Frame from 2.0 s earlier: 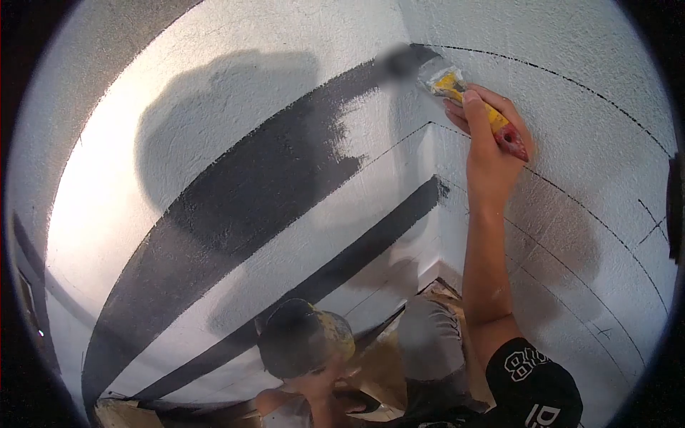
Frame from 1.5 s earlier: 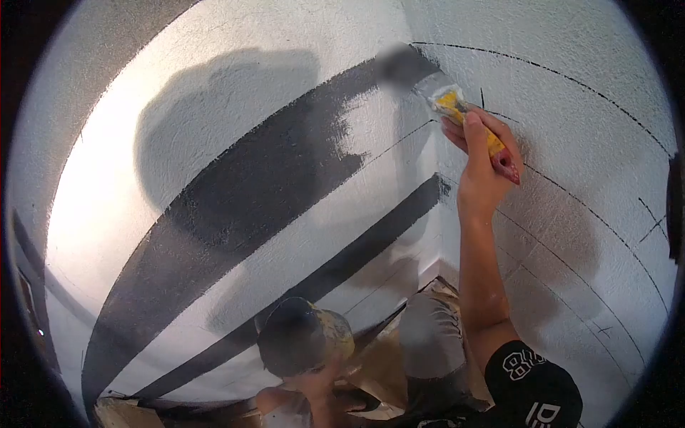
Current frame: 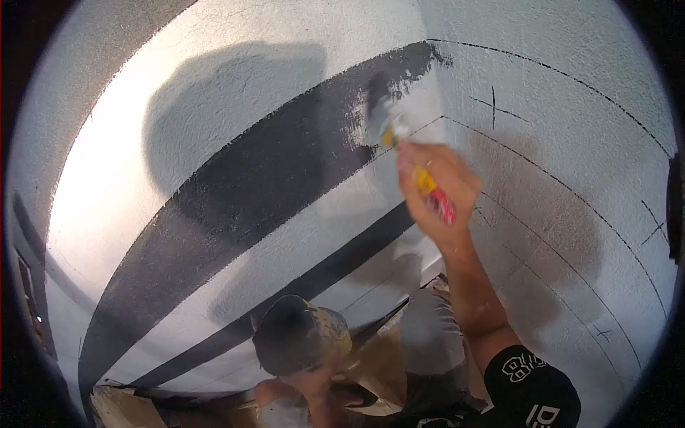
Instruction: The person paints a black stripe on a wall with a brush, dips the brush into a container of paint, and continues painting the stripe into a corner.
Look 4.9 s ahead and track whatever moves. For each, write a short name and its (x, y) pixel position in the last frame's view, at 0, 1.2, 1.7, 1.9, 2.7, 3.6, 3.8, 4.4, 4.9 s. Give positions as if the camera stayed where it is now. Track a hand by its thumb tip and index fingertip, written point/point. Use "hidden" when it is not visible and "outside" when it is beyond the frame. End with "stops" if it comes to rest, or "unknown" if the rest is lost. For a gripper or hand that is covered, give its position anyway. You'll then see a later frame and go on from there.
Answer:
paintbrush with yellow and red handle: (398, 139) (368, 328) (372, 326) (369, 331) (367, 306) (397, 258) (419, 269) (454, 229) (419, 180)
yellow container of black paint: (301, 336) (347, 318) (360, 328) (358, 333) (336, 319) (369, 295) (372, 286) (385, 249) (372, 235)
left hand: (334, 350)/(281, 330) (369, 333)/(308, 303) (374, 333)/(315, 309) (375, 336)/(310, 313) (364, 335)/(305, 300) (397, 318)/(374, 287) (404, 310)/(334, 271) (403, 268)/(349, 229) (397, 256)/(341, 221)
right hand: (409, 166)/(408, 149) (386, 330)/(387, 321) (386, 327)/(388, 320) (382, 329)/(381, 321) (387, 309)/(382, 294) (422, 259)/(410, 245) (446, 275)/(439, 261) (476, 230)/(475, 220) (436, 197)/(439, 185)

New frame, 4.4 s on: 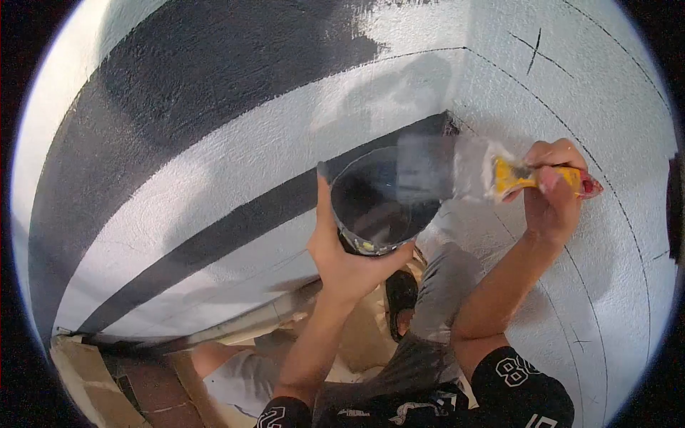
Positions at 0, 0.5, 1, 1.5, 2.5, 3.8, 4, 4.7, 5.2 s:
paintbrush with yellow and red handle: (505, 174) (468, 84) (472, 51) (450, 57) (443, 54) (455, 69) (371, 99) (431, 40) (455, 50)
yellow container of black paint: (383, 201) (365, 176) (296, 231) (246, 262) (232, 273) (219, 286) (219, 286) (207, 292) (208, 291)
left hand: (409, 233)/(325, 166) (405, 213)/(312, 151) (338, 264)/(251, 216) (278, 279)/(217, 267) (268, 295)/(210, 270) (252, 307)/(194, 285) (248, 303)/(190, 284) (238, 311)/(180, 291) (238, 311)/(179, 290)
right hand: (544, 179)/(537, 165) (497, 114)/(499, 98) (485, 80)/(493, 66) (457, 79)/(464, 66) (459, 77)/(465, 65) (474, 95)/(475, 88) (402, 118)/(404, 110) (458, 65)/(463, 54) (467, 80)/(466, 62)

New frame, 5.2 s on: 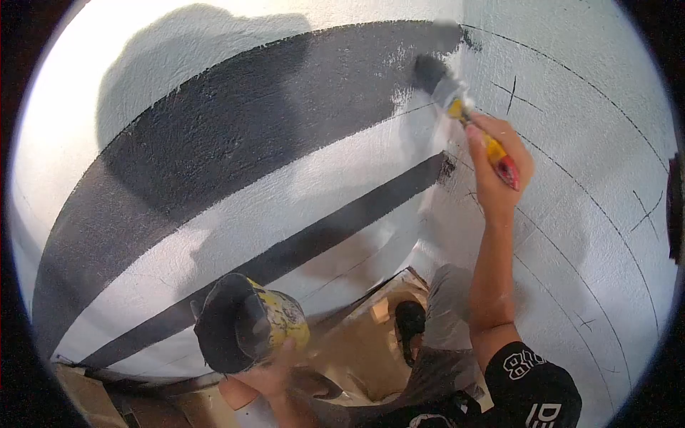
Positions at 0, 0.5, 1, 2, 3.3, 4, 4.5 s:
paintbrush with yellow and red handle: (460, 110) (466, 94) (432, 125) (423, 106) (462, 119) (485, 102) (468, 92)
left hand: (283, 339)/(215, 326) (281, 340)/(215, 330) (282, 341)/(217, 328) (283, 341)/(215, 327) (282, 337)/(223, 329) (283, 339)/(241, 329) (284, 335)/(238, 325)
right hand: (469, 133)/(469, 120) (476, 121)/(476, 109) (447, 140)/(445, 127) (451, 118)/(448, 109) (469, 137)/(473, 128) (490, 117)/(493, 109) (484, 108)/(487, 98)

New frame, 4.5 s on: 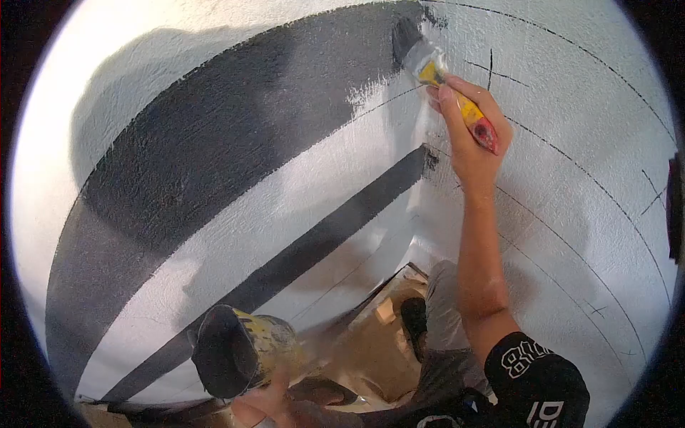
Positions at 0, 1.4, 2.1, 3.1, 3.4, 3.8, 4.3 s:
paintbrush with yellow and red handle: (436, 77) (443, 76) (436, 76) (444, 64) (449, 63) (440, 69) (428, 73)
left hand: (275, 359)/(232, 351) (276, 363)/(222, 358) (278, 366)/(218, 351) (275, 372)/(233, 348) (263, 369)/(219, 355) (273, 377)/(232, 348) (269, 375)/(224, 353)
right hand: (457, 93)/(459, 81) (454, 87)/(454, 79) (460, 94)/(453, 78) (471, 72)/(469, 65) (463, 84)/(466, 75) (452, 88)/(453, 79) (438, 91)/(442, 81)

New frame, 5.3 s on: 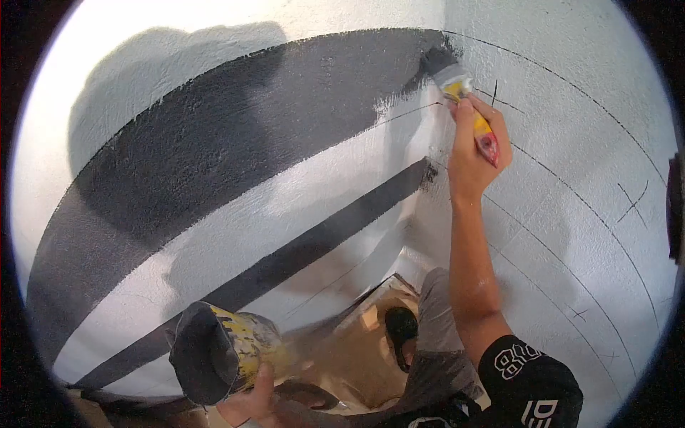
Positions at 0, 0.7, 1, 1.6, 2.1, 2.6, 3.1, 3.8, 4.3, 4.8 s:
paintbrush with yellow and red handle: (459, 93) (442, 95) (433, 90) (393, 158) (439, 98) (419, 101) (173, 261) (155, 245) (295, 157) (147, 242)
yellow container of black paint: (224, 352) (230, 348) (232, 347) (249, 336) (236, 344) (227, 356) (190, 376) (183, 380) (171, 388) (164, 395)
left hand: (262, 365)/(205, 349) (262, 360)/(199, 350) (273, 356)/(184, 336) (286, 348)/(220, 333) (274, 354)/(220, 344) (265, 369)/(197, 362) (227, 388)/(166, 384) (222, 392)/(158, 388) (204, 406)/(161, 391) (197, 412)/(154, 397)
right hand: (466, 106)/(468, 99) (464, 112)/(463, 105) (454, 106)/(455, 98) (403, 181)/(403, 167) (443, 116)/(448, 107) (431, 120)/(431, 107) (205, 275)/(189, 268) (181, 266)/(163, 253) (304, 182)/(307, 155) (165, 262)/(158, 243)

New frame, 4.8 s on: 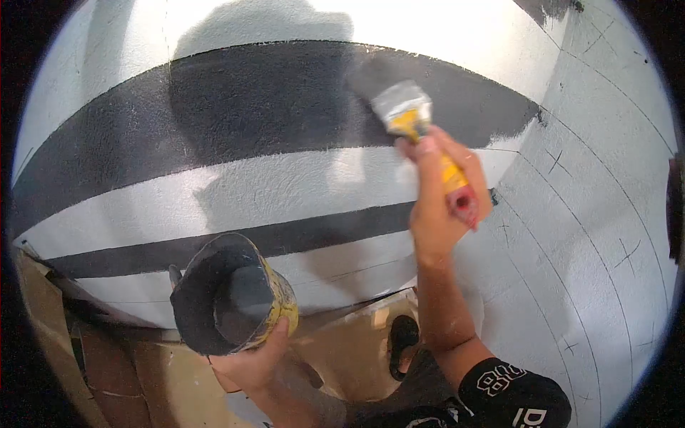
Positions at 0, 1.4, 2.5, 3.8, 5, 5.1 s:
paintbrush with yellow and red handle: (412, 126) (346, 135) (444, 122) (505, 246) (493, 226) (492, 225)
yellow container of black paint: (232, 295) (212, 299) (219, 299) (431, 260) (434, 249) (436, 249)
left hand: (282, 320)/(203, 297) (257, 321)/(186, 302) (265, 322)/(188, 304) (433, 277)/(405, 226) (443, 272)/(406, 222) (441, 271)/(409, 221)
right hand: (423, 146)/(427, 132) (363, 155)/(369, 141) (464, 138)/(462, 128) (526, 248)/(525, 235) (519, 214)/(506, 217) (516, 212)/(505, 214)

